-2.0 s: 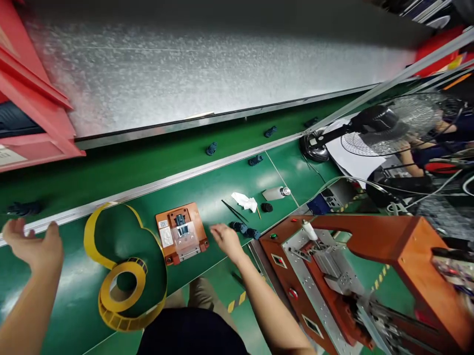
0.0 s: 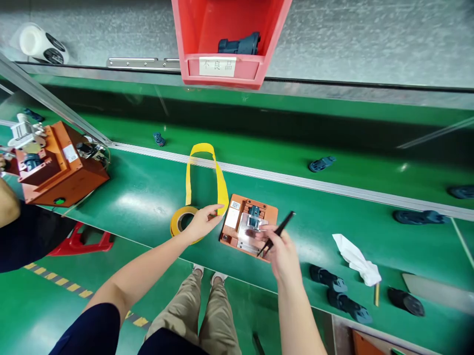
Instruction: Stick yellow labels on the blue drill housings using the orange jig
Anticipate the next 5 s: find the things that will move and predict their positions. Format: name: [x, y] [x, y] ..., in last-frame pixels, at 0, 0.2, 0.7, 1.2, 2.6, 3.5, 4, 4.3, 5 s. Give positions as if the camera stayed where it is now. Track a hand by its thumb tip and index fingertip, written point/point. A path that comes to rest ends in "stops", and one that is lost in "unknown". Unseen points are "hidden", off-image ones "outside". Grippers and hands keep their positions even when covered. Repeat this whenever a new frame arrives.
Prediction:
black tweezers: [276, 233] [247, 214] [220, 201] [225, 192] [294, 247] [282, 240] [283, 242] [285, 243] [289, 243]
yellow label roll: [184, 222] [184, 221] [188, 225] [188, 225] [197, 224] [178, 221] stops
yellow backing strip: [204, 150] [208, 153] [209, 152] [211, 152] [229, 173] [220, 164] [220, 165] [223, 164] [201, 167]
left hand: [222, 217]/[225, 207] [213, 223]/[217, 207] [188, 209]/[191, 210] [181, 188]/[192, 185] [220, 199]/[224, 196] [189, 200]/[192, 198] [235, 186]/[238, 188] [233, 186]/[234, 190] [215, 210]/[216, 205]
right hand: [268, 230]/[264, 229] [241, 218]/[237, 215] [237, 207]/[224, 201] [235, 200]/[227, 193] [282, 251]/[277, 244] [273, 244]/[268, 239] [273, 247]/[268, 242] [275, 248]/[270, 243] [281, 244]/[269, 240]

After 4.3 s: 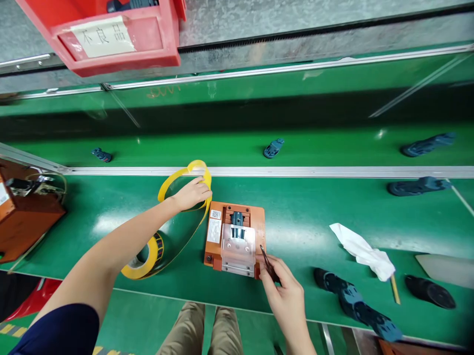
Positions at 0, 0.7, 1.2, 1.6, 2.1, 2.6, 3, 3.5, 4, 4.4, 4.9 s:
black tweezers: [268, 263] [272, 268] [247, 257] [240, 241] [209, 225] [201, 222] [241, 223] [274, 218] [276, 218] stops
small dark label: hidden hidden hidden hidden [183, 230] [180, 232] [208, 230] [240, 233] stops
yellow backing strip: [191, 171] [164, 180] [164, 180] [177, 177] [175, 186] [191, 186] [172, 174] [162, 177] stops
left hand: [206, 194]/[210, 197] [186, 229]/[187, 222] [194, 226]/[194, 209] [190, 222]/[193, 213] [179, 235]/[176, 235] [177, 236]/[172, 240] [187, 226]/[186, 220] [234, 272]/[238, 255] stops
right hand: [262, 265]/[257, 259] [266, 261]/[253, 256] [251, 250]/[235, 249] [227, 241]/[231, 232] [204, 226]/[206, 221] [196, 226]/[199, 222] [228, 224]/[230, 222] [259, 223]/[259, 221] stops

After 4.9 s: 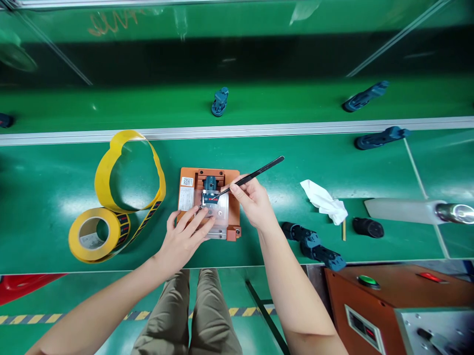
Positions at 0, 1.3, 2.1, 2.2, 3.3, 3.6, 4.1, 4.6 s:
blue drill housing: [210, 187] [210, 187] [210, 187] [210, 187] [198, 237] hidden hidden hidden
black tweezers: [251, 176] [246, 190] [253, 194] stops
clear hinged jig lid: [213, 210] [216, 250] [206, 254] stops
small dark label: [210, 198] [210, 198] [210, 198] [210, 198] [213, 271] hidden hidden hidden
left hand: [206, 234]/[214, 220] [211, 239]/[216, 226] [201, 252]/[207, 233] [201, 252]/[208, 233] [171, 270]/[188, 220] unknown
right hand: [232, 186]/[232, 184] [251, 203]/[252, 189] [218, 205]/[206, 201] [217, 208]/[205, 204] [232, 311]/[221, 260] unknown

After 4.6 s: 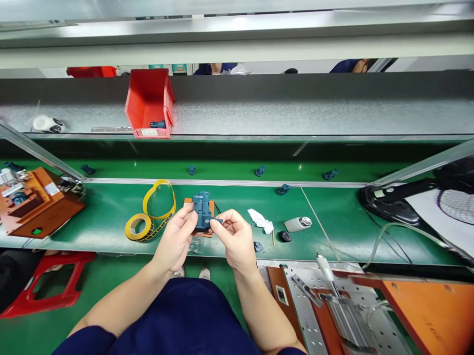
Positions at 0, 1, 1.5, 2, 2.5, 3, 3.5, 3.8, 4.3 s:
blue drill housing: [201, 211] [198, 216] [200, 219] [206, 219] [217, 222] [220, 224] [219, 224] [216, 220] [225, 218]
small dark label: [216, 222] [209, 228] [208, 234] [211, 233] [221, 235] [223, 237] [221, 238] [222, 229] hidden
left hand: [200, 211]/[204, 202] [202, 223]/[201, 206] [206, 229]/[205, 212] [214, 229]/[212, 211] [219, 230]/[221, 214] [222, 232]/[224, 215] [223, 235]/[224, 218] [220, 229]/[219, 211] [225, 220]/[230, 214]
right hand: [211, 221]/[218, 224] [207, 225]/[215, 228] [211, 229]/[217, 232] [223, 228]/[224, 226] [233, 234]/[234, 237] [235, 232]/[236, 236] [230, 233]/[232, 238] [232, 231]/[239, 221] [226, 233]/[236, 215]

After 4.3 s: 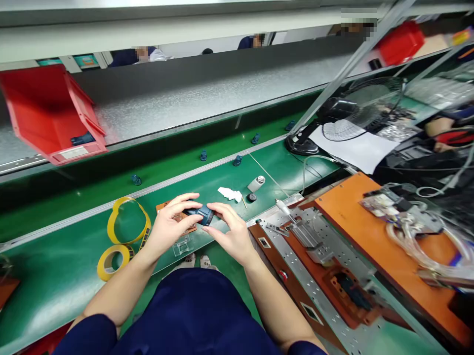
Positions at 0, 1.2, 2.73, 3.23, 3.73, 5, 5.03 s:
blue drill housing: [199, 214] [233, 224] hidden [363, 293] hidden hidden hidden
blue drill housing: [355, 293] [355, 293] outside [298, 297] [209, 232] [103, 194] [103, 194]
blue drill housing: [136, 179] [136, 179] [136, 179] [136, 179] [136, 179] [164, 173] [173, 175]
left hand: [200, 216]/[202, 209] [241, 236]/[238, 228] [319, 241]/[309, 239] [272, 217]/[267, 214] unknown
right hand: [205, 227]/[207, 206] [229, 243]/[239, 233] outside/[377, 354] unknown

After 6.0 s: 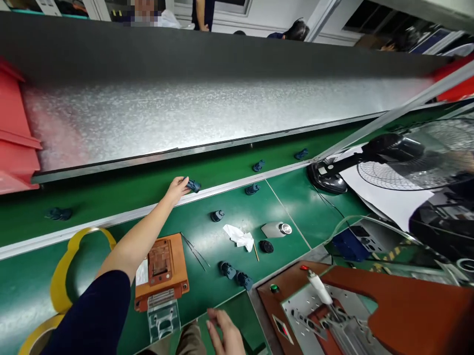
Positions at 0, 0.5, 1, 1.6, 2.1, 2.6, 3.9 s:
blue drill housing: [193, 185] [164, 265] [158, 261] stops
clear hinged jig lid: [164, 319] [164, 319] [164, 319] [159, 289] [162, 279] stops
left hand: [188, 178]/[188, 179] [157, 247]/[172, 251] [135, 326]/[136, 321] [133, 303]/[145, 287] [97, 319]/[104, 312] [105, 317]/[105, 310] [119, 298]/[100, 285]

